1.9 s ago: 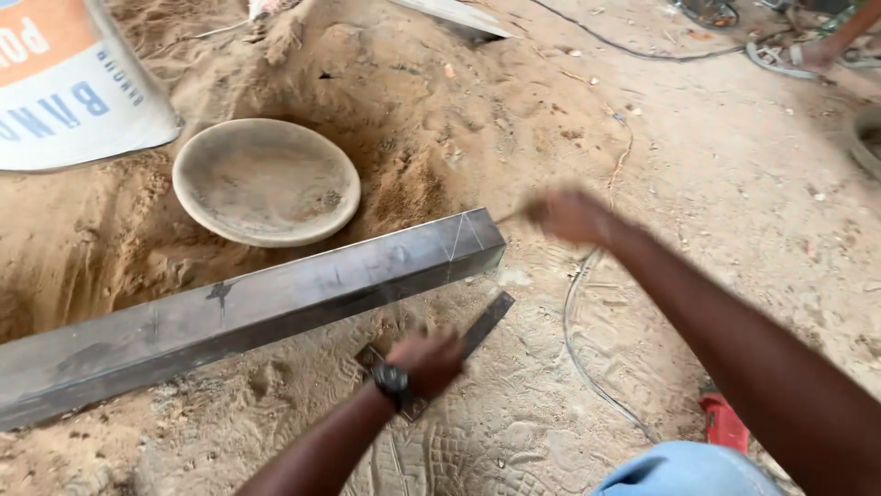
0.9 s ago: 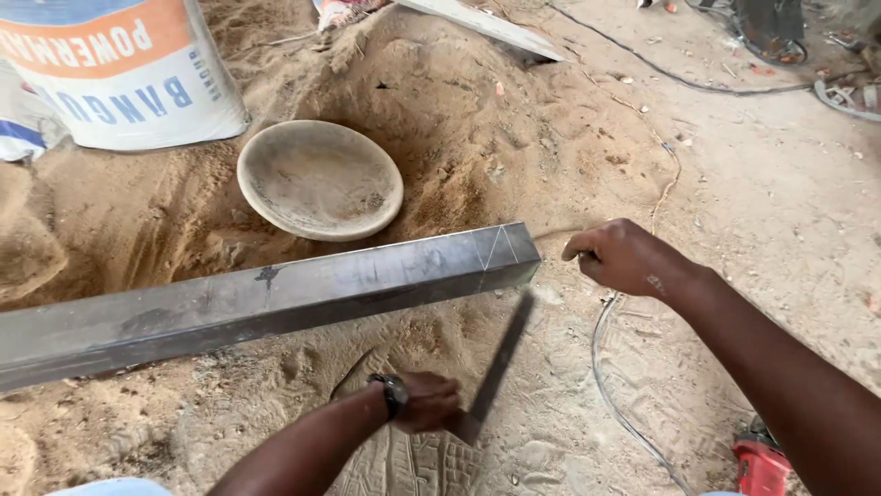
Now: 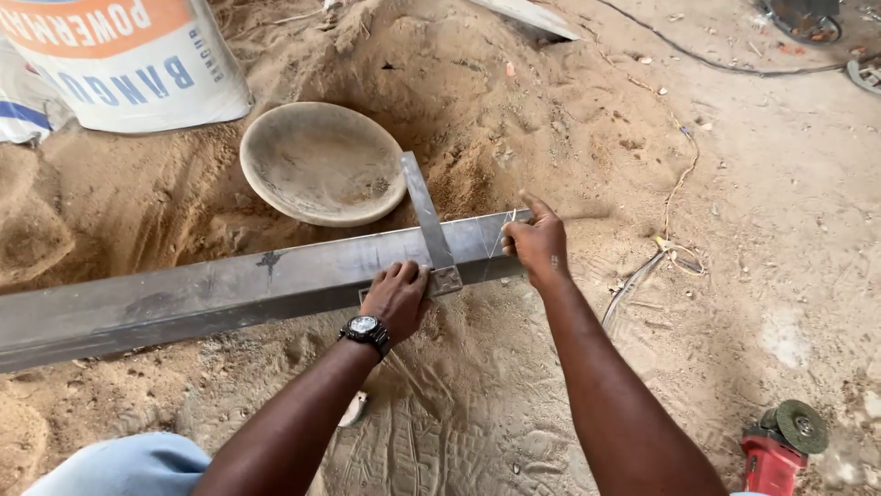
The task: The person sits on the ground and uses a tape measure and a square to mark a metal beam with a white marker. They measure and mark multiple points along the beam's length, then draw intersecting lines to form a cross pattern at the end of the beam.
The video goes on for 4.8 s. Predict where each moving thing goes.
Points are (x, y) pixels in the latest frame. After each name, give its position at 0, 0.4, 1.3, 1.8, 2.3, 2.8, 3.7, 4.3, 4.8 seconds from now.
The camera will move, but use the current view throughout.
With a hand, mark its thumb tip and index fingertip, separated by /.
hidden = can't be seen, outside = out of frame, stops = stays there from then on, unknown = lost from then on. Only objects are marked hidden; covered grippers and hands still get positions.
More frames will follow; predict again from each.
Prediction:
metal try square: (434, 237) (443, 235) (442, 228) (437, 225) (433, 225) (431, 226) (430, 226) (444, 251) (556, 373)
small white marker stick: (512, 216) (518, 214) (473, 224) (458, 225) (459, 235) (467, 233) (474, 302) hidden hidden
left hand: (431, 296)/(426, 272) (431, 300)/(431, 267) (432, 295)/(430, 272) (423, 289)/(425, 274) (425, 288)/(424, 276) (421, 286)/(426, 274) (421, 287)/(426, 277) (445, 326)/(439, 312) (525, 449)/(523, 431)
right hand: (510, 228)/(523, 194) (511, 226)/(520, 201) (466, 225)/(466, 219) (457, 224)/(459, 221) (461, 237)/(459, 238) (471, 238)/(472, 237) (476, 295)/(477, 295) (587, 202)/(570, 196) (590, 437)/(587, 433)

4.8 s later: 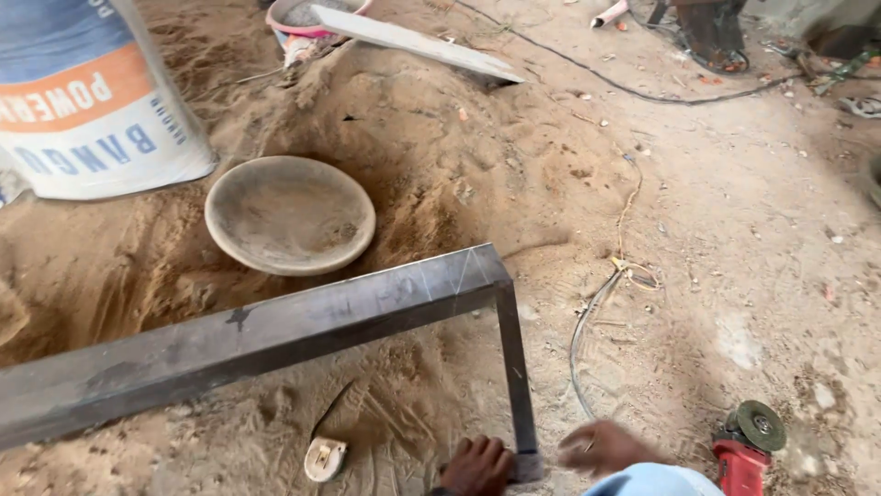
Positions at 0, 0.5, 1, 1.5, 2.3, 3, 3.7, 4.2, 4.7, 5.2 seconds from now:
metal try square: (519, 393) (549, 359) (555, 347) stops
red and black angle grinder: (743, 460) (743, 460) (743, 460) (743, 460) (784, 338) (560, 263) (600, 293) (570, 328) (532, 372) (479, 323)
left hand: (503, 473)/(500, 455) (493, 444)/(508, 411) (294, 296)/(287, 280) (307, 292)/(299, 282) (607, 388)/(601, 335) (526, 360)/(516, 335) (557, 391)/(545, 345) unknown
right hand: (562, 453)/(561, 449) (568, 391)/(573, 391) (560, 389)/(572, 381) (717, 451)/(725, 442) (766, 341)/(784, 308) (538, 262)/(543, 259) (582, 295)/(583, 298) unknown

